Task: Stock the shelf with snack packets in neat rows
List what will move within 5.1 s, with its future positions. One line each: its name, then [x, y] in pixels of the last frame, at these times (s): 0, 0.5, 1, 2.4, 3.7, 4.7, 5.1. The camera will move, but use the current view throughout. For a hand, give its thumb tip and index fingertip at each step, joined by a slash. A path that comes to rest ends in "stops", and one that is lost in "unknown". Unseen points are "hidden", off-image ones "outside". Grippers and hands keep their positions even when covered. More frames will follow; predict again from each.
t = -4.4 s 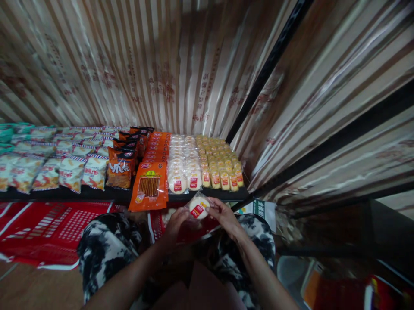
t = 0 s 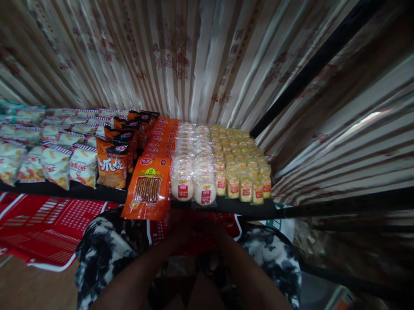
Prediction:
small yellow snack packet: hidden hidden hidden [198, 252] [228, 217] [228, 203] [228, 197]

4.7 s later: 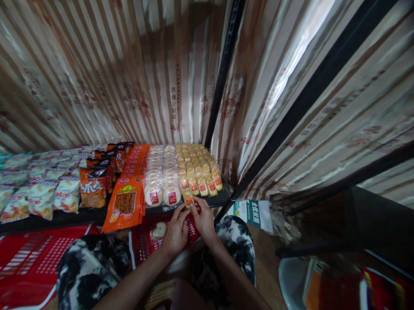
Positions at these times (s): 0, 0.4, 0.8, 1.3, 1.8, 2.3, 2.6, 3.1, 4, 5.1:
left hand: [184, 223]/[191, 212] [184, 217]/[192, 206] [184, 217]/[191, 206] [185, 213]/[193, 203] [186, 201]/[192, 193] [186, 198]/[190, 189] [186, 197]/[190, 188] [185, 198]/[189, 187] [186, 199]/[190, 188] [187, 200]/[193, 190]
right hand: [194, 204]/[192, 198] [192, 198]/[190, 192] [192, 198]/[191, 199] [193, 199]/[189, 198] [202, 195]/[201, 185] [198, 194]/[201, 184] [198, 194]/[199, 183] [199, 194]/[198, 185] [192, 182]/[192, 175] [213, 191]/[215, 182]

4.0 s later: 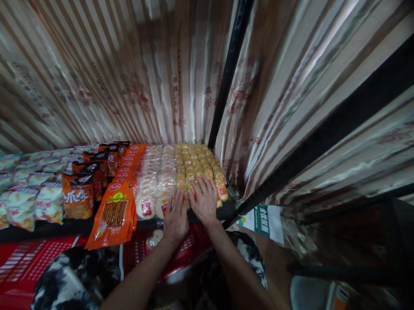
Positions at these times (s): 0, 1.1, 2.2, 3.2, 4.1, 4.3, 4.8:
left hand: [183, 211]/[188, 198] [185, 213]/[192, 201] [219, 209]/[224, 194] [222, 211]/[228, 195] [221, 211]/[225, 198] stops
right hand: [190, 190]/[191, 182] [215, 202]/[219, 191] [224, 200]/[227, 190] [225, 184]/[223, 178] [221, 174]/[220, 168] [221, 175]/[221, 169] [220, 162]/[222, 158]

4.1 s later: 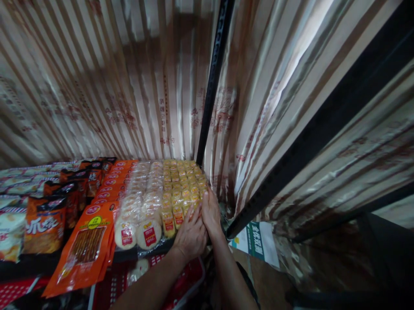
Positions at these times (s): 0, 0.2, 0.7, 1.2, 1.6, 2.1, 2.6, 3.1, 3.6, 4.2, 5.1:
left hand: [208, 234]/[212, 218] [208, 234]/[212, 219] [209, 232]/[211, 216] [210, 232]/[212, 216] [210, 233]/[212, 214] [210, 233]/[211, 213] [210, 232]/[210, 212] [209, 232]/[210, 212] [199, 205]/[198, 189] [181, 179]/[177, 172] [184, 180]/[179, 173]
right hand: [207, 193]/[206, 185] [206, 193]/[208, 186] [206, 180]/[208, 175] [199, 178]/[200, 173] [199, 176]/[199, 174] [202, 175]/[199, 176] unknown

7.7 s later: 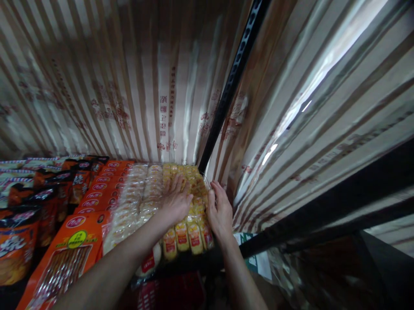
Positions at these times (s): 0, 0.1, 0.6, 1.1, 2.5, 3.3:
left hand: [191, 196]/[189, 184] [195, 211]/[194, 194] [189, 292]/[200, 262] [183, 296]/[194, 268] [189, 289]/[201, 268] [194, 286]/[201, 266]
right hand: [211, 193]/[209, 184] [208, 215]/[207, 200] [214, 254]/[213, 237] [214, 248]/[211, 230] [214, 225]/[216, 214] [211, 220]/[215, 210]

